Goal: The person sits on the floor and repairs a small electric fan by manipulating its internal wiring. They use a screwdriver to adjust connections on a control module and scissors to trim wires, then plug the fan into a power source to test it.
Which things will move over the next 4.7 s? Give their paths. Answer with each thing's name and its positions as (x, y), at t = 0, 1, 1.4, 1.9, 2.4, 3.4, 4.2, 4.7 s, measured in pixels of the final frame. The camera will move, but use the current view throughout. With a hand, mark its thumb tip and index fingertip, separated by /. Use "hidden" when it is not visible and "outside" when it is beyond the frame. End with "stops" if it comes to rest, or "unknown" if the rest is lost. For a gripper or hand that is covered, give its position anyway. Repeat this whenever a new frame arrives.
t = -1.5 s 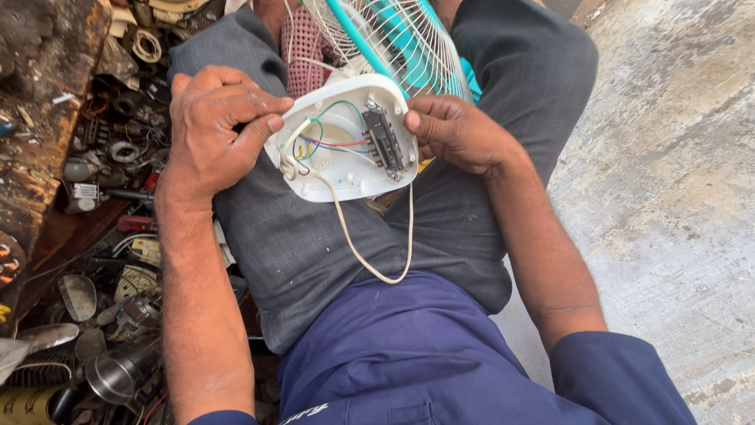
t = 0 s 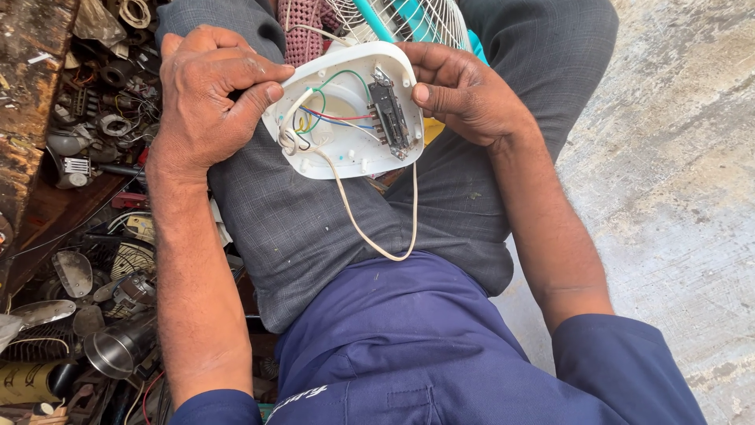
right hand: (415, 97)/(392, 53) (411, 94)/(390, 47) (412, 91)/(390, 55) (414, 89)/(388, 68) (411, 90)/(386, 69) (406, 93)/(384, 86) (411, 93)/(392, 55) (412, 94)/(393, 44)

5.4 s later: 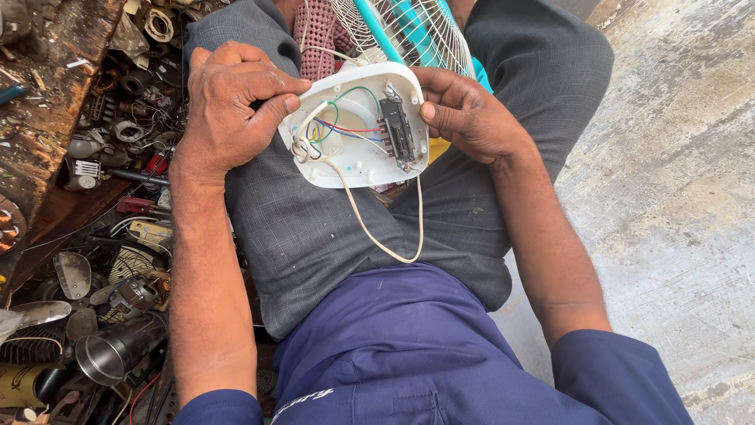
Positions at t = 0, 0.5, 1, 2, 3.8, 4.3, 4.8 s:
small white and teal table fan: (361, 116) (362, 115) (361, 114) (360, 114) (363, 92) (362, 87) (352, 107)
left hand: (299, 101)/(299, 93) (297, 101)/(298, 93) (296, 101)/(297, 92) (295, 100)/(298, 90) (324, 131)/(330, 118) (329, 139)/(334, 116) (289, 107)/(279, 83)
right hand: (423, 111)/(404, 76) (423, 112)/(404, 74) (426, 108)/(404, 87) (429, 103)/(402, 107) unknown

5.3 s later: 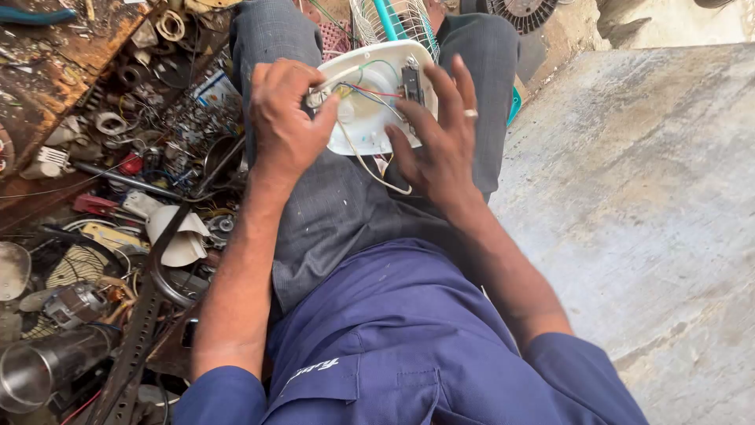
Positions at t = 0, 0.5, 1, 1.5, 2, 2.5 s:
white power cord: (385, 184) (379, 184) (379, 194) (387, 213) (412, 245) (468, 186)
left hand: (329, 98)/(318, 82) (345, 142)/(339, 133) (364, 177)/(368, 158) (311, 120)/(299, 101) (344, 157)/(336, 131) (343, 163)/(332, 140)
right hand: (391, 124)/(399, 101) (395, 118)/(393, 107) (388, 174)/(390, 161) (398, 225)/(396, 212) (426, 252)/(417, 242) (482, 193)/(482, 185)

